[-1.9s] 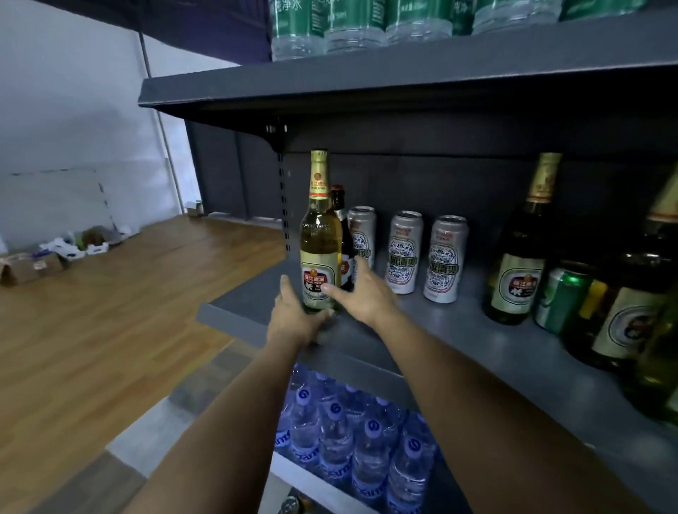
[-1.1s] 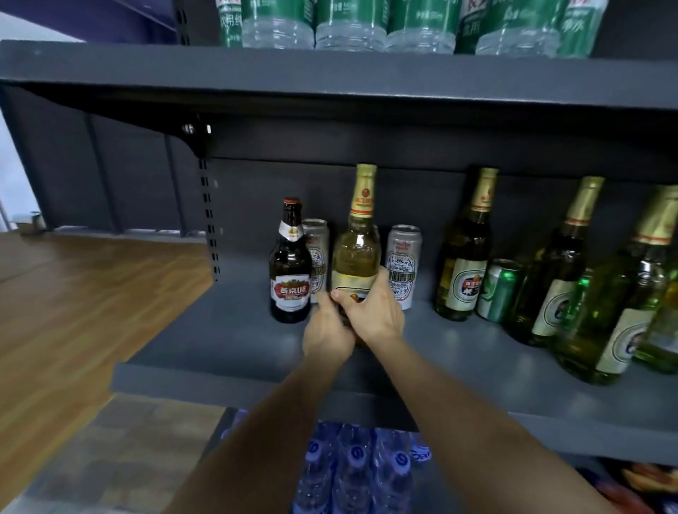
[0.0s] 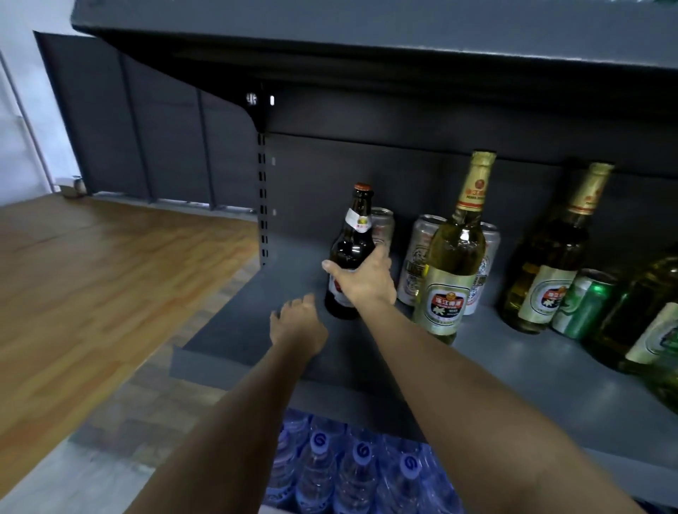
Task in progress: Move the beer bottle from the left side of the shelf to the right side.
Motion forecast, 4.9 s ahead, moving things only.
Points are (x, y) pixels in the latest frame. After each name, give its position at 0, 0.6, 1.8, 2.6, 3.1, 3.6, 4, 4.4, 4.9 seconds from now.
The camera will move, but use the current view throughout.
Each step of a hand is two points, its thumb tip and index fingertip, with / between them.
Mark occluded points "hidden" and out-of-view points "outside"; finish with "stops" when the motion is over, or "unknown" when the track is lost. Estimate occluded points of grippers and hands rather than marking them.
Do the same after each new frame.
brown beer bottle with orange cap: (351, 254) (368, 276) hidden hidden hidden hidden hidden hidden hidden
left hand: (316, 319)/(308, 290) (325, 323)/(325, 303) unknown
right hand: (325, 260)/(374, 247) (336, 297)/(388, 265) unknown

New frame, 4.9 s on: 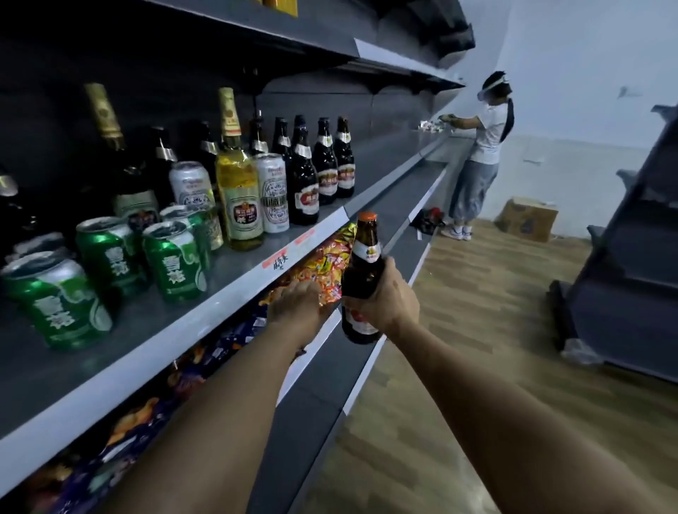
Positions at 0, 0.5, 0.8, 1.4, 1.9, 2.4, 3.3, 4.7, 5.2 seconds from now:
brown beer bottle with orange cap: (362, 281) (350, 190) (353, 162) (335, 163) (337, 166) (341, 168) hidden hidden hidden
left hand: (329, 300)/(314, 292) (313, 230)/(305, 224) (319, 210)/(313, 213) (319, 209)/(311, 211) (315, 214)/(303, 217) (288, 257)/(268, 260) unknown
right hand: (342, 295)/(374, 267) (332, 205)/(356, 183) (336, 177)/(358, 153) (317, 180)/(332, 158) (323, 186)/(336, 166) (300, 242)/(290, 225) unknown

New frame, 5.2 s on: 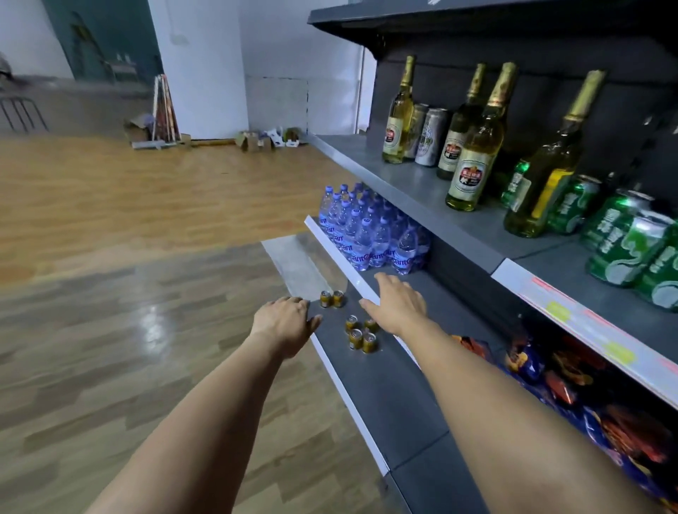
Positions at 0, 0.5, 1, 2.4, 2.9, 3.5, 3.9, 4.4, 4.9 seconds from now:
tall golden beer bottle: (398, 119) (398, 119) (398, 119) (398, 115) (394, 109) (382, 239) (336, 471) outside hidden
left hand: (320, 312)/(306, 306) (338, 204)/(330, 201) (380, 166)/(378, 169) (382, 146)/(384, 148) (384, 147)/(394, 146) (379, 246)/(396, 251) (383, 397)/(410, 419) outside unknown
right hand: (361, 298)/(377, 275) (378, 181)/(388, 164) (423, 151)/(440, 138) (387, 115)/(412, 113) (386, 113)/(417, 99) (381, 229)/(397, 244) (347, 424)/outside unknown

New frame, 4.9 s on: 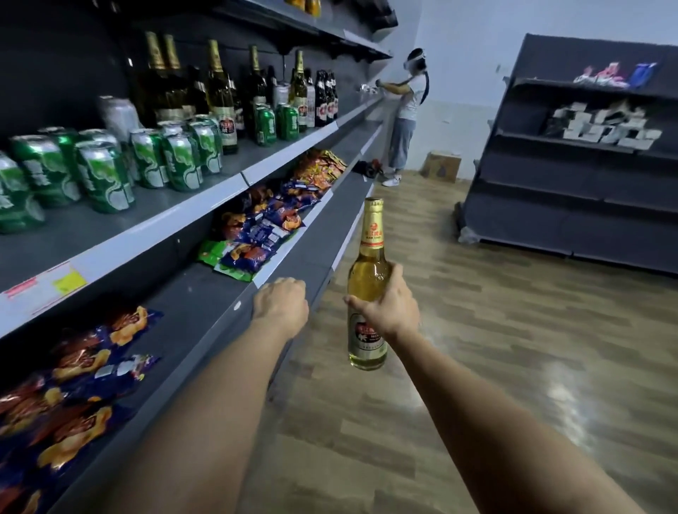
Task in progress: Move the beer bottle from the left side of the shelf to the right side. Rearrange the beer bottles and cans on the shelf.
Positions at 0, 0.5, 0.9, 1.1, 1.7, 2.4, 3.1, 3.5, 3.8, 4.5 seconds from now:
tall golden beer bottle: (369, 291) (369, 203) (345, 163) (326, 135) (248, 105) (227, 111) (236, 91) (241, 107) stops
left hand: (302, 291)/(300, 279) (328, 216)/(321, 214) (309, 172)/(305, 172) (288, 148)/(285, 145) (270, 143)/(237, 114) (250, 141)/(234, 139) (234, 147)/(218, 148) (185, 198)/(158, 210) (111, 222)/(73, 242) outside
right hand: (345, 293)/(381, 266) (358, 201)/(379, 182) (334, 161)/(353, 150) (315, 134)/(333, 123) (249, 104)/(256, 87) (233, 112)/(233, 93) (241, 102)/(245, 81) (185, 124)/(173, 93) (105, 134)/(82, 97) outside

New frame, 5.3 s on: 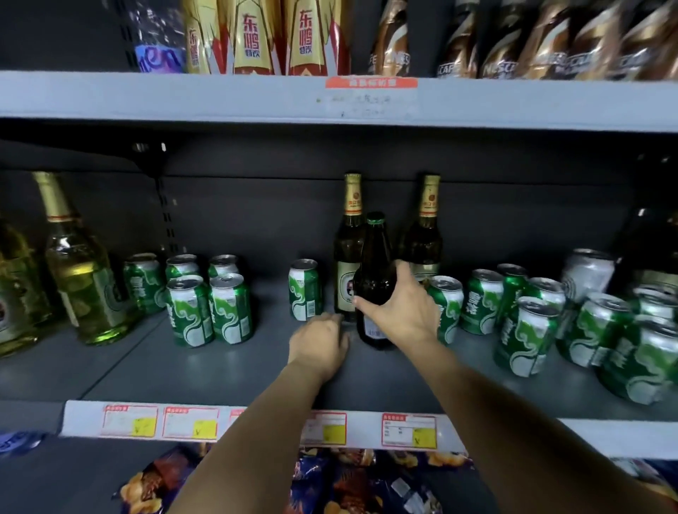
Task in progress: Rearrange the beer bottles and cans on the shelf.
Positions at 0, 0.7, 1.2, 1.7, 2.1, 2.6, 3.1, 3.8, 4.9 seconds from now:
dark beer bottle with green cap: (375, 284) outside outside outside outside outside outside outside outside
left hand: (347, 328)/(342, 313) outside outside outside outside outside outside outside outside
right hand: (352, 295)/(391, 263) outside outside outside outside outside outside outside outside

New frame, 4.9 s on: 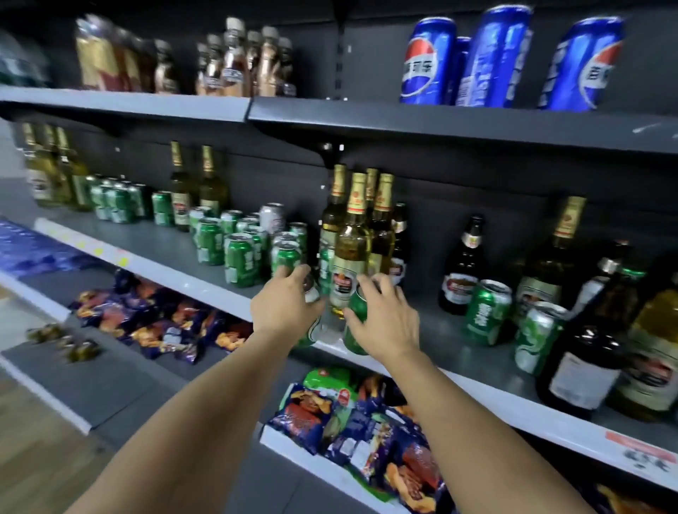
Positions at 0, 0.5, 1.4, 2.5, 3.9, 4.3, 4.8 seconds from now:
green beer can: (305, 316) (139, 325) (45, 252) (108, 213) stops
green beer can: (359, 320) (186, 316) (94, 231) (136, 213) (130, 207) (130, 207) hidden
green beer can: (199, 225) (199, 225) (199, 225) (199, 225) (207, 226) (195, 226) (121, 214)
green beer can: (210, 242) (210, 242) (210, 242) (210, 242) (208, 246) (208, 244) (146, 224)
left hand: (323, 292)/(306, 263) (151, 299)/(132, 273) (51, 233)/(35, 211) (115, 201)/(112, 188) (208, 221)/(204, 202) (192, 220)/(191, 205) (120, 203)/(118, 190)
right hand: (343, 304)/(356, 271) (161, 301)/(179, 270) (76, 222)/(92, 202) (124, 205)/(142, 191) (202, 222)/(221, 220) (203, 221)/(221, 216) (141, 203)/(155, 200)

